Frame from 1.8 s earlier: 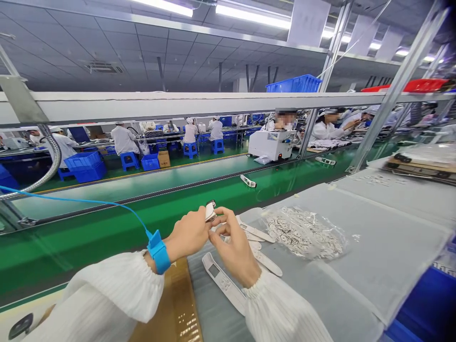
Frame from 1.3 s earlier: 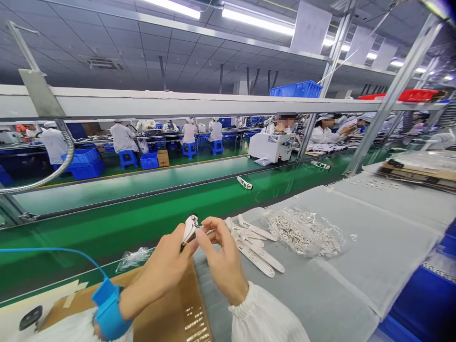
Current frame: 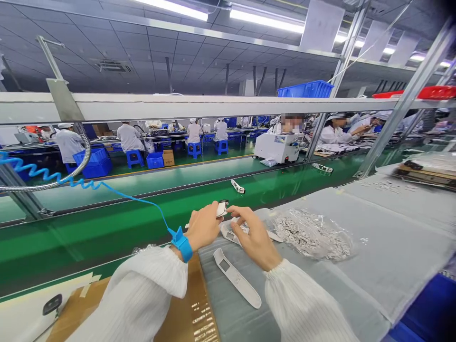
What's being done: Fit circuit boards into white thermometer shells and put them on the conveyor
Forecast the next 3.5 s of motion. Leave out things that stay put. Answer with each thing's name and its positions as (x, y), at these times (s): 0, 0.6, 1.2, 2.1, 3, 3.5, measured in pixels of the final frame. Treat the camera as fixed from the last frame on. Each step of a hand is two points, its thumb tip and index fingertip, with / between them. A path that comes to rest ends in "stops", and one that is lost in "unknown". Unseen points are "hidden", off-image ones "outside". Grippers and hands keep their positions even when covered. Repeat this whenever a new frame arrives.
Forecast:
white thermometer body with black head: (221, 210) (218, 213) (217, 218) (214, 225) (171, 248) (183, 237)
left hand: (220, 218)/(220, 218) (217, 222)/(217, 220) (215, 227)/(220, 222) (210, 233)/(215, 228) (187, 231)/(181, 245) (193, 241)/(197, 233)
right hand: (235, 223)/(226, 211) (231, 228)/(223, 215) (239, 234)/(230, 217) (228, 240)/(218, 225) (225, 244)/(216, 233) (198, 246)/(187, 228)

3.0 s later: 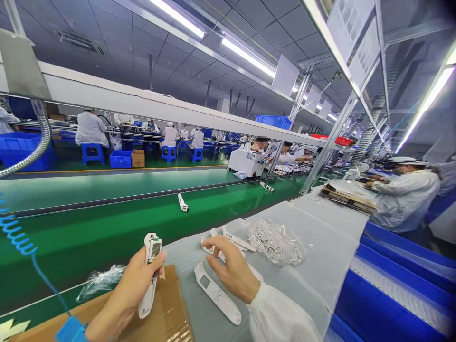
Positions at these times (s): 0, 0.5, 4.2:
white thermometer body with black head: (150, 271) (164, 255) (118, 233)
left hand: (170, 248)/(160, 265) (178, 259)/(179, 248) (146, 233)/(123, 247)
right hand: (210, 259)/(201, 248) (183, 264)/(171, 244) (119, 300)/(117, 304)

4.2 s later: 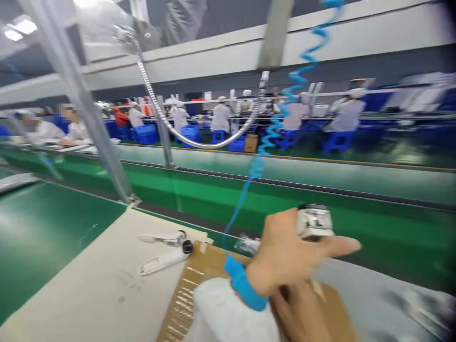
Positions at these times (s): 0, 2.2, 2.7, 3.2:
white thermometer body with black head: (313, 223) hidden (331, 249) (331, 234)
right hand: (277, 279)/(270, 279) (275, 276)/(267, 270) unknown

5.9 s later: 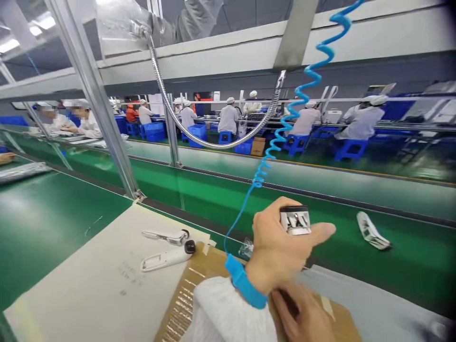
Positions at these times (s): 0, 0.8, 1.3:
white thermometer body with black head: (295, 221) (318, 240) (321, 247)
left hand: (363, 234)/(312, 221) (415, 273)/(339, 251) (423, 300)/(341, 261)
right hand: (277, 287)/(270, 287) (280, 287)/(270, 289) (284, 282)/(279, 276)

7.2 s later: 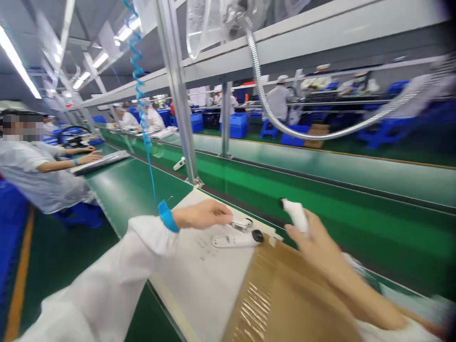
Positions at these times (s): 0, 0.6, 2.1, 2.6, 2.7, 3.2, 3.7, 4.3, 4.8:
white thermometer body with black head: (296, 215) outside (368, 290) (345, 274) (347, 265) (410, 309) outside (434, 334) (329, 248)
white thermometer front shell: hidden hidden hidden (387, 303) (395, 312) (423, 323) outside outside (335, 249)
left hand: (236, 221)/(234, 226) outside (388, 307)/(363, 285) (345, 268)/(339, 279) (325, 252)/(336, 265) (382, 312)/(366, 283) outside/(391, 335) (425, 337)/(407, 303) (310, 237)/(304, 243)
right hand: (294, 224)/(297, 209) outside unknown

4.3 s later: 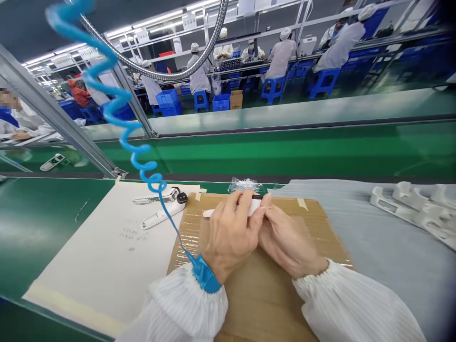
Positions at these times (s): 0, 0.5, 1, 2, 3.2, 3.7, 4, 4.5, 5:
white thermometer body with black head: (246, 205) (219, 182) (180, 152) (128, 153) stops
white thermometer body with black head: (164, 213) (164, 213) (164, 213) (232, 207) (220, 193) (228, 196) (230, 193) (230, 186) (240, 209)
white thermometer front shell: (247, 211) (220, 180) (181, 154) (128, 155) stops
white thermometer front shell: hidden hidden hidden hidden outside (392, 206) (337, 199) (247, 188) (278, 236)
left hand: (263, 209)/(259, 193) (215, 180)/(216, 187) (178, 162)/(176, 164) (242, 193)/(241, 196) (229, 196)/(231, 200) (248, 207)/(242, 200) (245, 204)/(242, 199) (249, 208)/(240, 192) (259, 249)/(249, 217)

